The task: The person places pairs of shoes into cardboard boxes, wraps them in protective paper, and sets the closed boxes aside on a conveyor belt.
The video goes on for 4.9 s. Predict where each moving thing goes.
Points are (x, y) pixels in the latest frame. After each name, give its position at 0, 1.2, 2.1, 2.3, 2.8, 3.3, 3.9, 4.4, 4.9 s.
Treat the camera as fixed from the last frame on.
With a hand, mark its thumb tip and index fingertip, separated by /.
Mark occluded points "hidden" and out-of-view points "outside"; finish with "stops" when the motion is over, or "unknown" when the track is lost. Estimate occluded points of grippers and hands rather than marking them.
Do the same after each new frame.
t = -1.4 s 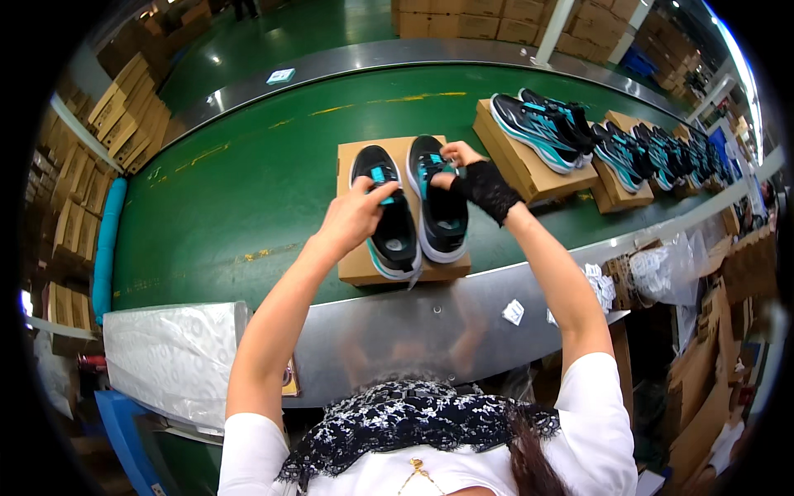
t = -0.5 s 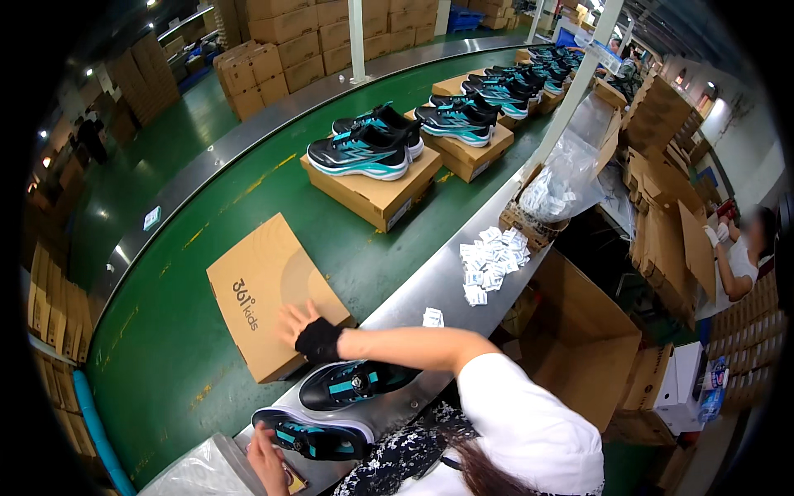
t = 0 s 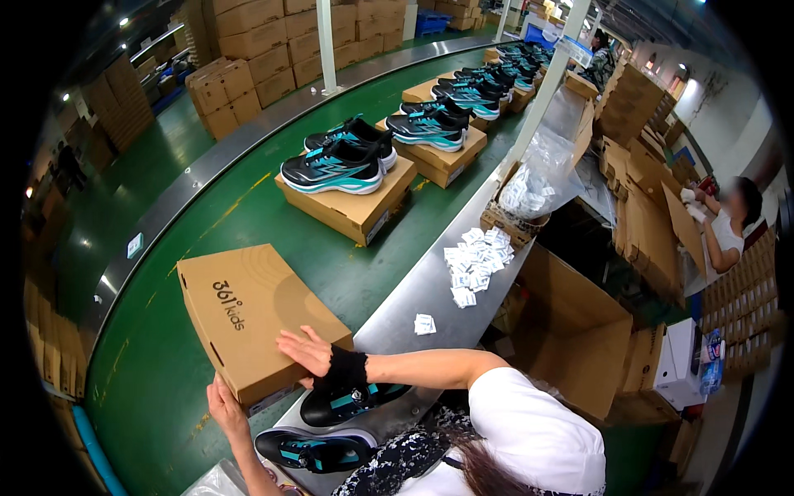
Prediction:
brown cardboard shoebox: (261, 322) (249, 337) (267, 330) (187, 389) stops
black and teal left sneaker: (315, 451) (315, 451) (315, 451) (315, 451) (315, 451) (315, 451) (260, 479) (242, 362) hidden
white patterned wrapping paper sheet: (217, 484) (217, 484) outside hidden (197, 365) (175, 364) (137, 405) (122, 422) (143, 391)
left hand: (220, 381)/(221, 372) (249, 415)/(234, 410) outside (136, 458)/(139, 456) (252, 402)/(221, 379) (197, 394)/(212, 396) (200, 416)/(199, 409) (171, 417)/(171, 408) (232, 387)/(218, 375)
right hand: (307, 374)/(283, 343) (343, 307)/(344, 317) (305, 387)/(286, 382) (261, 452)/(226, 430) (381, 191)/(396, 182) (394, 251)/(408, 243) (293, 491)/(254, 446) (243, 370)/(245, 353) (293, 373)/(282, 346)

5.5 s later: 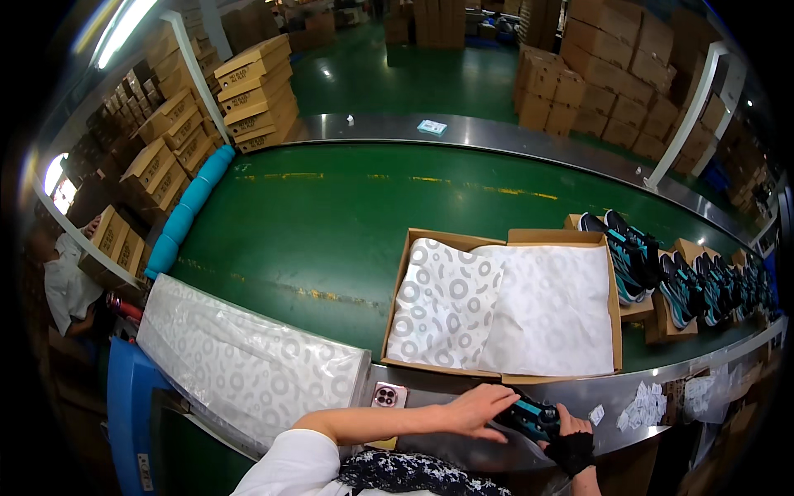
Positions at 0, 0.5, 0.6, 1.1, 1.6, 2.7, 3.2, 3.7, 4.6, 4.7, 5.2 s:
brown cardboard shoebox: (494, 305) (494, 305) (494, 305) (493, 308) (464, 300) (518, 415) (404, 391) outside outside outside hidden
black and teal right sneaker: (528, 418) (486, 328) (473, 309) (478, 310) hidden hidden hidden hidden hidden hidden hidden
brown cardboard shoebox: (627, 291) (627, 291) (627, 291) (627, 291) (627, 291) (627, 291) (627, 291) (577, 275) (595, 323) stops
black and teal left sneaker: (617, 260) (617, 260) (617, 260) (617, 260) (617, 260) (617, 260) (617, 260) (617, 260) (596, 309) (600, 323) (597, 394)
black and teal right sneaker: (638, 246) (638, 246) (638, 246) (638, 246) (638, 246) (638, 246) (638, 246) (638, 246) (598, 307) (600, 321) (616, 381)
left hand: (504, 429)/(513, 397) (459, 369)/(444, 327) (453, 347)/(436, 310) (480, 316)/(469, 330) (414, 311)/(408, 307) (475, 431)/(482, 371) (303, 445)/(312, 414) (236, 460)/(250, 446) (566, 295)/(567, 284) (575, 292)/(574, 282) (582, 351)/(582, 338)
right hand: (543, 443)/(559, 406) (570, 393)/(590, 371) (565, 397)/(581, 376) (520, 379)/(520, 376) (508, 373)/(497, 351) (563, 313)/(577, 320) (575, 332)/(583, 314) (584, 302)/(579, 312) (602, 291)/(607, 283) (609, 287)/(611, 283) (622, 333)/(623, 326)

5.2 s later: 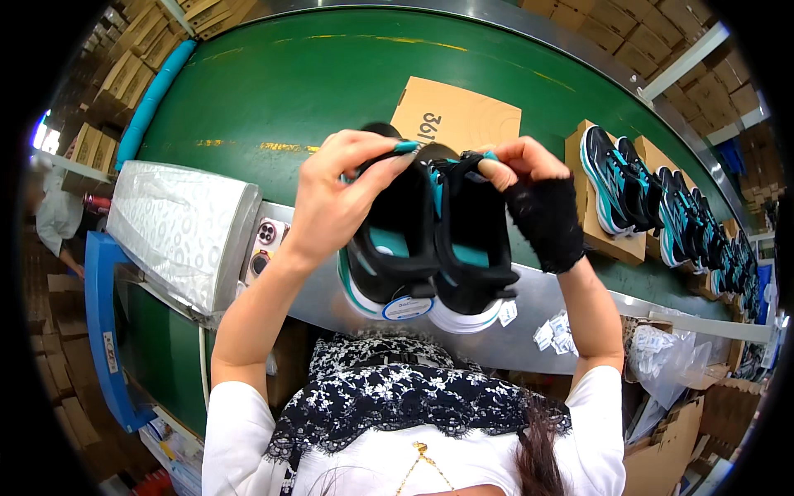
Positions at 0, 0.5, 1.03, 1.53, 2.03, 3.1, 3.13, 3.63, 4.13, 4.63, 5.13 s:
brown cardboard shoebox: (453, 143) (453, 143) (447, 157) (441, 156) (403, 133) stops
black and teal left sneaker: (387, 229) (317, 284) (327, 291) (327, 291) (326, 286) (328, 277) (328, 277) (328, 277) (328, 277) (323, 274) (366, 133)
black and teal right sneaker: (469, 242) (352, 260) (380, 275) stops
white patterned wrapping paper sheet: (180, 233) (180, 233) (180, 233) (180, 233) (180, 233) (166, 221) (165, 219) (244, 109) (426, 120) (424, 121) (372, 92)
small white desiccant packet: (507, 312) (507, 312) (507, 312) (507, 312) (502, 268) (375, 156) (375, 156) hidden hidden hidden hidden
left hand: (392, 169)/(394, 151) (319, 301)/(314, 292) (343, 176)/(333, 164) (336, 185)/(325, 183) (303, 264)/(299, 272) (152, 219)/(152, 220) (140, 213)/(141, 214) (354, 77)/(358, 64) (295, 150)/(278, 122) (317, 151)/(322, 149) (278, 116)/(286, 112)
right hand: (483, 170)/(491, 163) (376, 303)/(376, 296) (433, 214)/(439, 177) (542, 233)/(537, 224) (502, 267)/(509, 261) (469, 271)/(487, 258) (470, 269)/(489, 255) (384, 120)/(401, 106) (615, 225)/(637, 231) (346, 329)/(353, 327) (360, 148)/(376, 150)

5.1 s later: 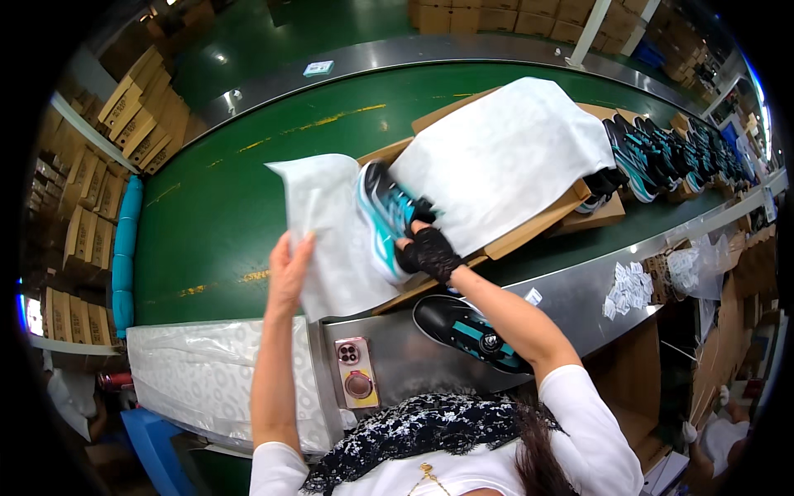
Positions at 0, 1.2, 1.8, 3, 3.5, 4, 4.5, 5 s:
brown cardboard shoebox: (465, 205) (465, 205) (411, 201) (191, 451) outside outside hidden hidden
black and teal right sneaker: (471, 332) (358, 228) (387, 210) hidden hidden hidden hidden hidden
white patterned wrapping paper sheet: (447, 192) (410, 183) (410, 183) hidden hidden hidden hidden hidden
black and teal left sneaker: (585, 162) (585, 162) (585, 162) (585, 162) (585, 162) (509, 178) (530, 247) (523, 327)
black and teal right sneaker: (596, 152) (596, 152) (596, 152) (596, 152) (596, 152) (539, 162) (568, 224) (565, 289)
left hand: (310, 240)/(313, 233) (354, 276)/(335, 247) (372, 226)/(386, 228) (223, 495)/(226, 471) (454, 266)/(474, 269) (529, 172)/(530, 152) (543, 182)/(538, 183) (519, 275)/(518, 264)
right hand: (398, 238)/(411, 233) (492, 284)/(496, 260) (465, 253)/(474, 233) (526, 314)/(524, 302) (472, 324)/(474, 293) (561, 153)/(564, 143) (574, 164)/(578, 164) (556, 228)/(559, 224)

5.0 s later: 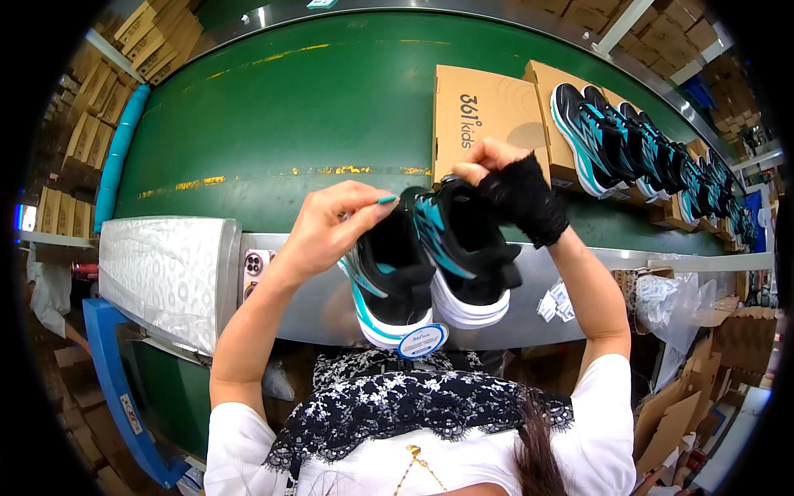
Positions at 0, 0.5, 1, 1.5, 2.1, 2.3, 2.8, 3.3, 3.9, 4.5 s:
brown cardboard shoebox: (489, 126) (489, 126) (422, 152) (399, 160) (395, 155) (394, 154) (322, 150) stops
black and teal left sneaker: (387, 275) (341, 301) (334, 305) (334, 305) (334, 305) (334, 305) (334, 305) (334, 305) (334, 305) (391, 141)
black and teal right sneaker: (464, 254) (383, 271) stops
white patterned wrapping paper sheet: (166, 280) (166, 280) (166, 280) (166, 280) (175, 277) (141, 265) (285, 188) (390, 175) (438, 134) (424, 148)
left hand: (384, 209)/(392, 199) (338, 327)/(336, 310) (391, 187)/(379, 172) (267, 220)/(260, 209) (166, 283)/(165, 282) (106, 252)/(113, 252) (375, 115)/(354, 81) (347, 236)/(335, 163) (289, 170)/(303, 181) (244, 188)/(245, 184)
right hand: (457, 172)/(467, 172) (430, 215)/(433, 183) (490, 205)/(513, 187) (439, 216)/(439, 206) (398, 222)/(391, 212) (398, 226)/(389, 209) (500, 109)/(501, 103) (675, 138)/(676, 149) (363, 335)/(359, 282) (390, 135)/(415, 124)

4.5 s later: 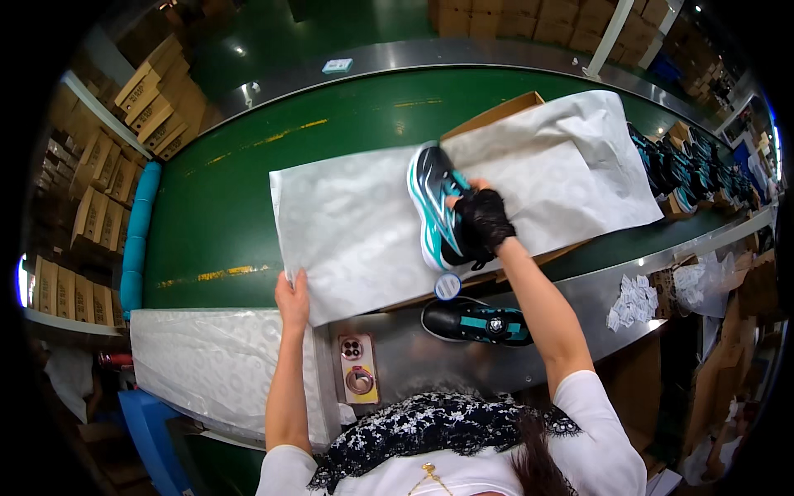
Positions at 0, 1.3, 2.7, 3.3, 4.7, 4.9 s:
brown cardboard shoebox: (478, 205) (478, 205) (383, 232) (251, 286) hidden hidden
black and teal right sneaker: (481, 322) (432, 328) hidden hidden hidden hidden
white patterned wrapping paper sheet: (471, 208) (427, 213) hidden hidden hidden hidden
black and teal left sneaker: (610, 182) (610, 182) (610, 182) (610, 182) (556, 166) (567, 189)
black and teal right sneaker: (632, 176) (632, 176) (632, 176) (632, 176) (566, 163) (575, 191)
left hand: (300, 272)/(299, 268) (440, 350)/(434, 303) (354, 266)/(345, 267) (211, 329)/(235, 306) (530, 160)/(528, 151) (519, 154)/(517, 147)
right hand: (447, 204)/(463, 188) (477, 351)/(454, 307) (447, 289)/(424, 273) (462, 295)/(454, 266) (567, 150)/(568, 145) (568, 157)/(565, 158)

